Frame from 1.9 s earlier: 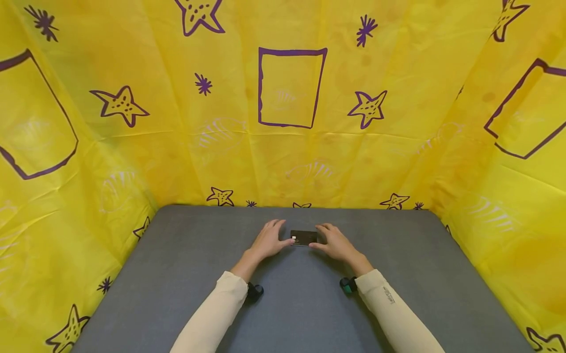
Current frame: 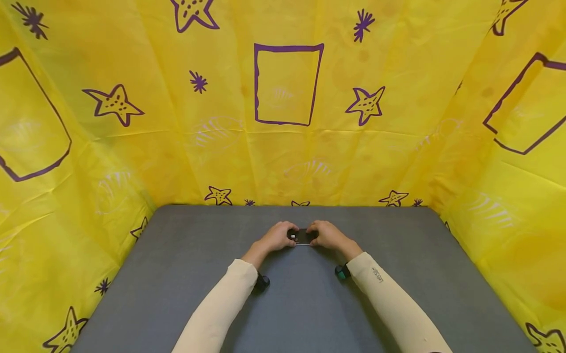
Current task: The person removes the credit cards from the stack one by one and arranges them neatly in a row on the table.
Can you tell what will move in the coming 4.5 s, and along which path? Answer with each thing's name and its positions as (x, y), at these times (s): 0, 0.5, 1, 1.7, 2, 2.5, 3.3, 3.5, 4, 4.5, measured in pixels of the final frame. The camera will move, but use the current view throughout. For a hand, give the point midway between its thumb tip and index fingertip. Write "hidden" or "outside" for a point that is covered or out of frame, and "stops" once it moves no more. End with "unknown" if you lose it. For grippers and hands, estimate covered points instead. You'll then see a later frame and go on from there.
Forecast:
black credit card: (302, 236) (302, 236) (301, 237) (299, 237) (295, 238) (289, 241) (262, 249) (255, 250) (233, 255) (211, 260)
left hand: (295, 239) (295, 240) (295, 240) (290, 244) (285, 245) (279, 243) (251, 252) (243, 253) (220, 258) (197, 265)
right hand: (306, 241) (305, 241) (305, 241) (303, 243) (299, 245) (292, 244) (266, 252) (259, 252) (236, 258) (215, 263)

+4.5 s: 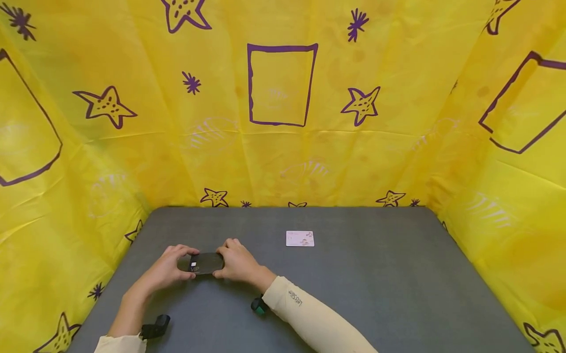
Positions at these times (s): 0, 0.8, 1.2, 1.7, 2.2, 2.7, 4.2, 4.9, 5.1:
black credit card: (206, 263) (189, 275) stops
left hand: (192, 268) (176, 281) (176, 281) (177, 281) (177, 273) (187, 257) (260, 230) (279, 231) (284, 232)
right hand: (210, 266) (194, 281) (194, 282) (194, 283) (198, 275) (216, 265) (282, 226) (296, 225) (299, 226)

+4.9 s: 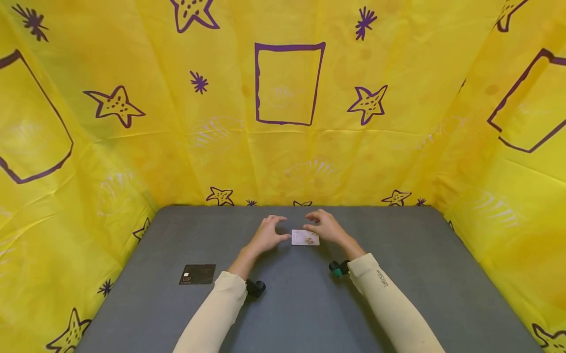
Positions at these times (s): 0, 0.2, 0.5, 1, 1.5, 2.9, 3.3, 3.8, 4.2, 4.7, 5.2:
left hand: (285, 229) (289, 230) (294, 232) (297, 237) (297, 240) (297, 238) (297, 237) (295, 238) (292, 238) (290, 238) (286, 239)
right hand: (301, 224) (304, 225) (306, 227) (307, 238) (307, 241) (307, 240) (307, 239) (306, 239) (306, 239) (302, 239) (299, 240)

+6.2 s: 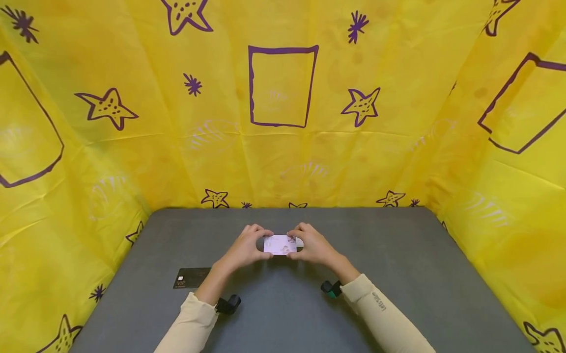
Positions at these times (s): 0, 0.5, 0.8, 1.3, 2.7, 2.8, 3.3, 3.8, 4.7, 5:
pink patterned credit card: (280, 245) (267, 250) (259, 252) (245, 257) (228, 271) (227, 272) (225, 274) stops
left hand: (269, 248) (256, 254) (248, 255) (233, 260) (213, 276) (213, 278) (211, 280) (210, 279) (223, 251) (234, 244)
right hand: (284, 249) (270, 254) (263, 256) (249, 261) (230, 274) (230, 275) (229, 279) (228, 281) (246, 256) (257, 251)

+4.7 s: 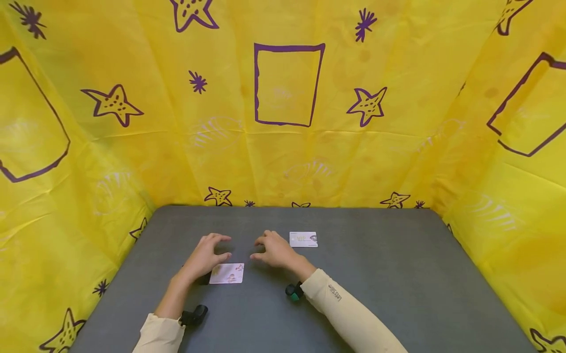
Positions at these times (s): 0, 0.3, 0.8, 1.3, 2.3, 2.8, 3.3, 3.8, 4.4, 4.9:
left hand: (225, 249) (237, 242) (258, 237) (272, 235) (291, 238) stops
right hand: (248, 255) (260, 250) (276, 240) (287, 234) (302, 237) (304, 241) stops

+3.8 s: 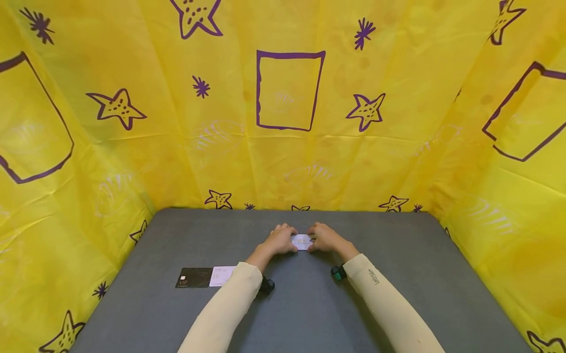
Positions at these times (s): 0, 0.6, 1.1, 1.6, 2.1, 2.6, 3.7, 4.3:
white illustrated credit card: (302, 241) (302, 242) (302, 241) (300, 242) (297, 243) (293, 248) (284, 257) (278, 259)
left hand: (295, 244) (295, 244) (293, 243) (291, 243) (286, 245) (282, 249) (269, 259) (263, 262)
right hand: (304, 245) (304, 245) (303, 244) (302, 245) (299, 246) (295, 251) (283, 259) (278, 262)

